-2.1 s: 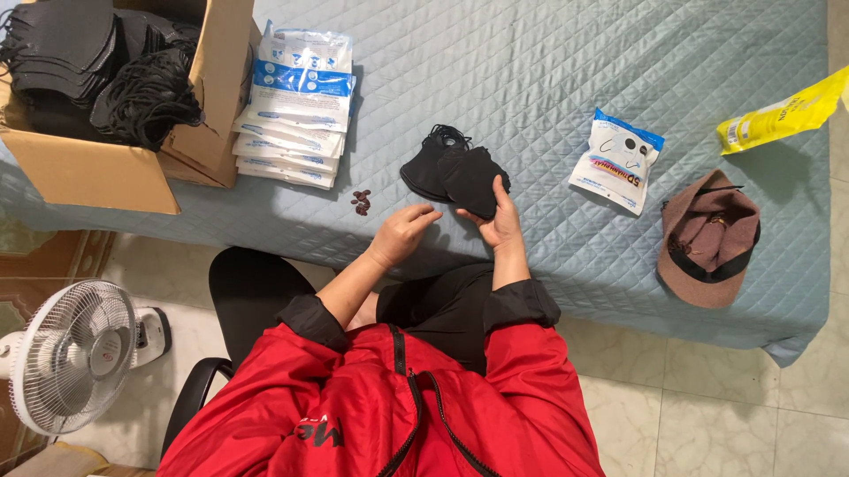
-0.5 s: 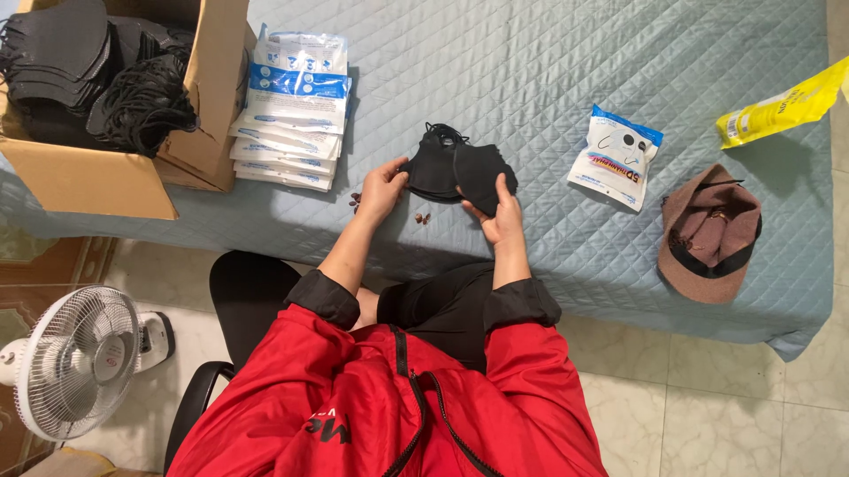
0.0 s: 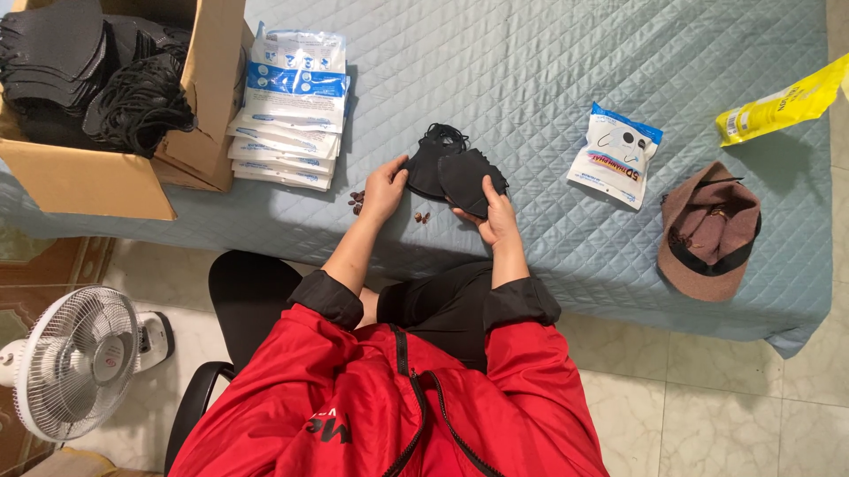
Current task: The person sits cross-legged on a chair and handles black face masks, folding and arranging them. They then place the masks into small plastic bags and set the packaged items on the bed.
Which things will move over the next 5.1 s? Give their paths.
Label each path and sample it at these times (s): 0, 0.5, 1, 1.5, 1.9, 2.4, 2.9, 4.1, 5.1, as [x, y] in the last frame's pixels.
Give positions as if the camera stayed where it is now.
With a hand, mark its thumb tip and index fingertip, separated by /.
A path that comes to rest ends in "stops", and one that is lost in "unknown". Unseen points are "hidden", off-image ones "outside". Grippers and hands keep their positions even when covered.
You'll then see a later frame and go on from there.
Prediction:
handful of black face masks: [470, 182] [469, 182] [476, 178] [470, 179] [463, 185] [464, 183] [499, 170] [473, 177] [463, 181]
left hand: [404, 170]/[406, 153] [405, 173]/[406, 158] [401, 173]/[400, 156] [405, 168]/[405, 153] [431, 184]/[425, 159] [428, 179]/[428, 174] [406, 164]/[405, 154] [405, 172]/[402, 156] [428, 175]/[426, 172]
right hand: [481, 175]/[473, 177] [482, 174]/[475, 177] [490, 171]/[481, 173] [484, 171]/[469, 175] [476, 177]/[465, 181] [482, 175]/[473, 176] [521, 169]/[508, 171] [501, 168]/[484, 173] [492, 170]/[475, 176]

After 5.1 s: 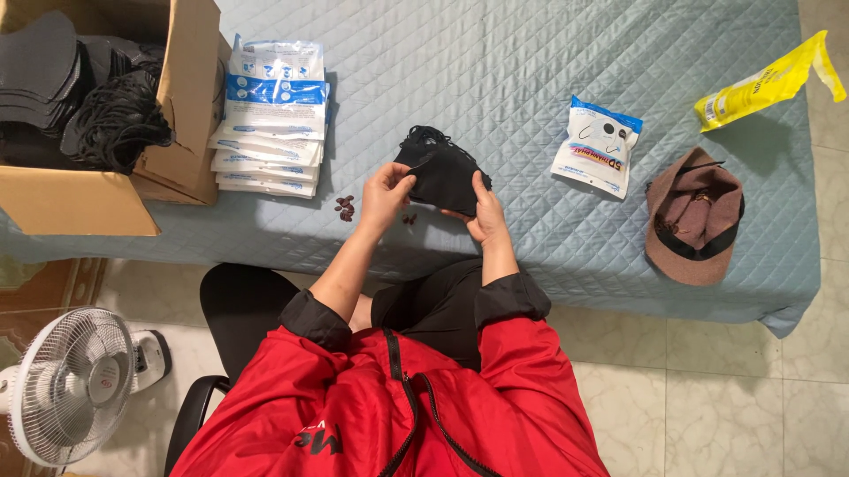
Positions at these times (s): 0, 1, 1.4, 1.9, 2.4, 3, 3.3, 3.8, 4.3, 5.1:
handful of black face masks: [448, 182] [469, 173] [468, 173] [464, 174] [462, 175] [454, 179] [452, 181] [452, 181] [481, 169] [470, 173]
left hand: [414, 178]/[411, 175] [392, 172]/[392, 159] [392, 174]/[391, 160] [392, 173]/[390, 159] [391, 172]/[389, 158] [403, 169]/[401, 154] [422, 176]/[416, 159] [418, 178]/[418, 171] [394, 168]/[393, 159] [393, 174]/[391, 159]
right hand: [476, 170]/[460, 176] [495, 165]/[473, 169] [493, 165]/[472, 168] [490, 165]/[469, 169] [486, 165]/[466, 169] [478, 167]/[457, 173] [472, 170]/[459, 173] [477, 169]/[465, 172] [505, 165]/[485, 168] [495, 164]/[473, 169]

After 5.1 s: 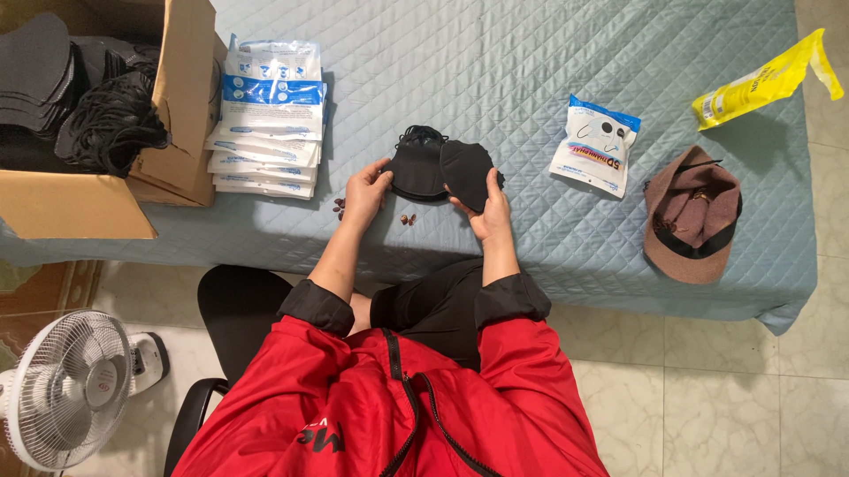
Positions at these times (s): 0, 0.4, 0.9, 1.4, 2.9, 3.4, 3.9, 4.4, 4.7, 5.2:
handful of black face masks: [467, 174] [462, 176] [449, 183] [448, 185] [485, 170] [471, 173] [455, 180] [445, 187] [447, 187] [486, 170]
left hand: [390, 175]/[388, 160] [389, 172]/[384, 158] [405, 169]/[403, 154] [417, 179]/[410, 159] [387, 171]/[385, 162] [386, 170]/[384, 160] [392, 168]/[392, 157] [418, 178]/[413, 160] [418, 179]/[418, 174] [400, 153]/[402, 145]
right hand: [492, 164]/[471, 170] [494, 163]/[464, 169] [477, 168]/[449, 176] [469, 169]/[450, 180] [512, 165]/[483, 170] [502, 164]/[470, 169] [487, 166]/[454, 173] [466, 173]/[448, 180] [472, 171]/[454, 177] [515, 166]/[489, 169]

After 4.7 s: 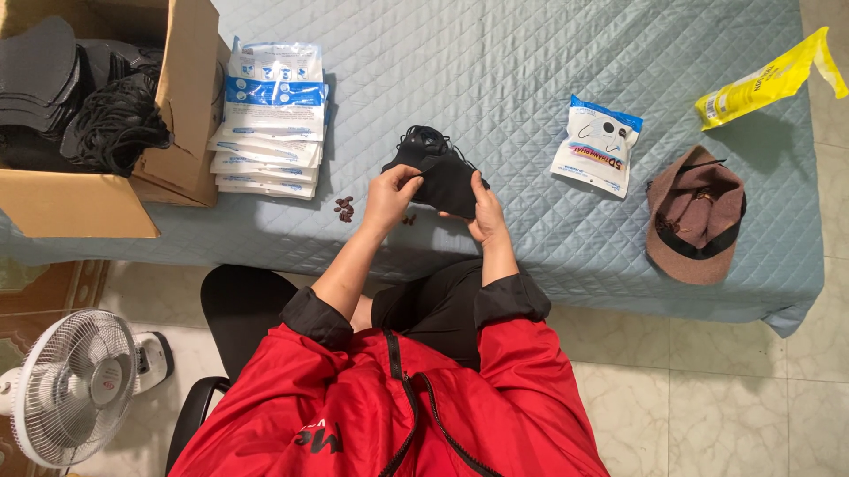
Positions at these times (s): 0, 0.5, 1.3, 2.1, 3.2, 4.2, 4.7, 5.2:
handful of black face masks: [450, 187] [489, 170] [468, 176] [451, 187] [479, 171] [463, 178] [457, 185] [455, 187]
left hand: [421, 180]/[420, 175] [403, 153]/[405, 145] [391, 173]/[389, 160] [421, 176]/[418, 165] [388, 170]/[390, 159] [432, 185]/[427, 159] [431, 175]/[425, 154] [425, 181]/[428, 172]
right hand: [474, 171]/[456, 177] [518, 166]/[492, 169] [502, 165]/[466, 167] [469, 172]/[456, 171] [508, 164]/[480, 168] [490, 166]/[469, 169] [473, 170]/[460, 173] [476, 169]/[462, 172]

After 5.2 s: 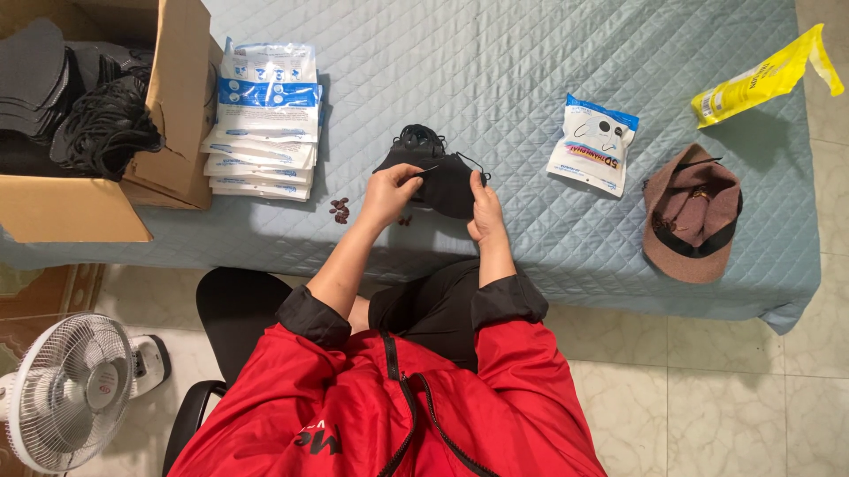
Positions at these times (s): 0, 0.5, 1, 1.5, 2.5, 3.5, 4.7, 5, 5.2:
stack of black face masks: [414, 152] [414, 152] [414, 152] [414, 152] [414, 152] [414, 152] [417, 168] stops
handful of black face masks: [451, 187] [480, 172] [475, 172] [456, 182] [445, 185] [454, 178] hidden hidden hidden
left hand: [421, 181]/[424, 172] [393, 151]/[393, 142] [383, 173]/[380, 159] [401, 166]/[400, 151] [414, 175]/[416, 169] [385, 170]/[379, 157] [392, 171]/[382, 150] [408, 184]/[389, 160] [408, 187]/[392, 168]
right hand: [472, 168]/[458, 171] [507, 165]/[488, 169] [503, 161]/[486, 168] [475, 167]/[462, 170] [472, 169]/[459, 171] [478, 165]/[465, 164] [444, 185]/[450, 169] [438, 189]/[446, 170] [435, 190]/[446, 169]

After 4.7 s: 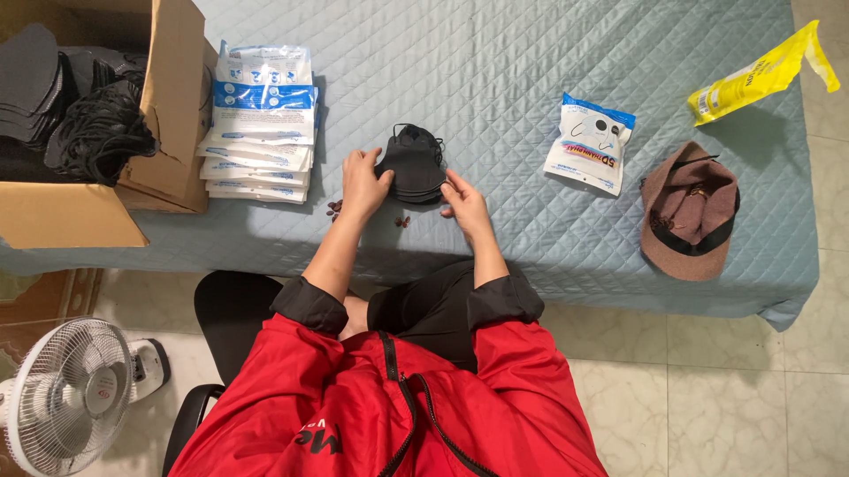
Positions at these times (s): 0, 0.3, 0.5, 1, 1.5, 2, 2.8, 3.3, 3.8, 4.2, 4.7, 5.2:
stack of black face masks: [414, 168] [415, 173] [415, 175] [423, 173] [413, 189] [308, 282] [253, 306] [256, 309] [244, 340] [267, 327] [290, 329] [300, 325]
white and blue plastic mask bag: [264, 94] [264, 94] [264, 94] [264, 94] [264, 94] [264, 94] [260, 84] [273, 93] [272, 238] [333, 258] [334, 268] [332, 265]
left hand: [390, 172]/[380, 151] [406, 184]/[387, 161] [407, 188]/[390, 169] [422, 189]/[404, 168] [397, 180]/[383, 151] [333, 269]/[341, 223] [270, 299]/[268, 282] [273, 300]/[270, 278] [290, 327]/[288, 284] [290, 309]/[286, 270] [310, 306]/[304, 270] [309, 282]/[315, 265]
right hand: [442, 185]/[448, 169] [437, 190]/[444, 170] [433, 190]/[444, 169] [429, 189]/[444, 181] [437, 186]/[434, 185] [339, 253]/[344, 254] [277, 125]/[274, 103] [310, 111]/[310, 112] [304, 272]/[315, 273] [318, 290]/[327, 296] [303, 302]/[312, 308] [306, 304]/[313, 307]

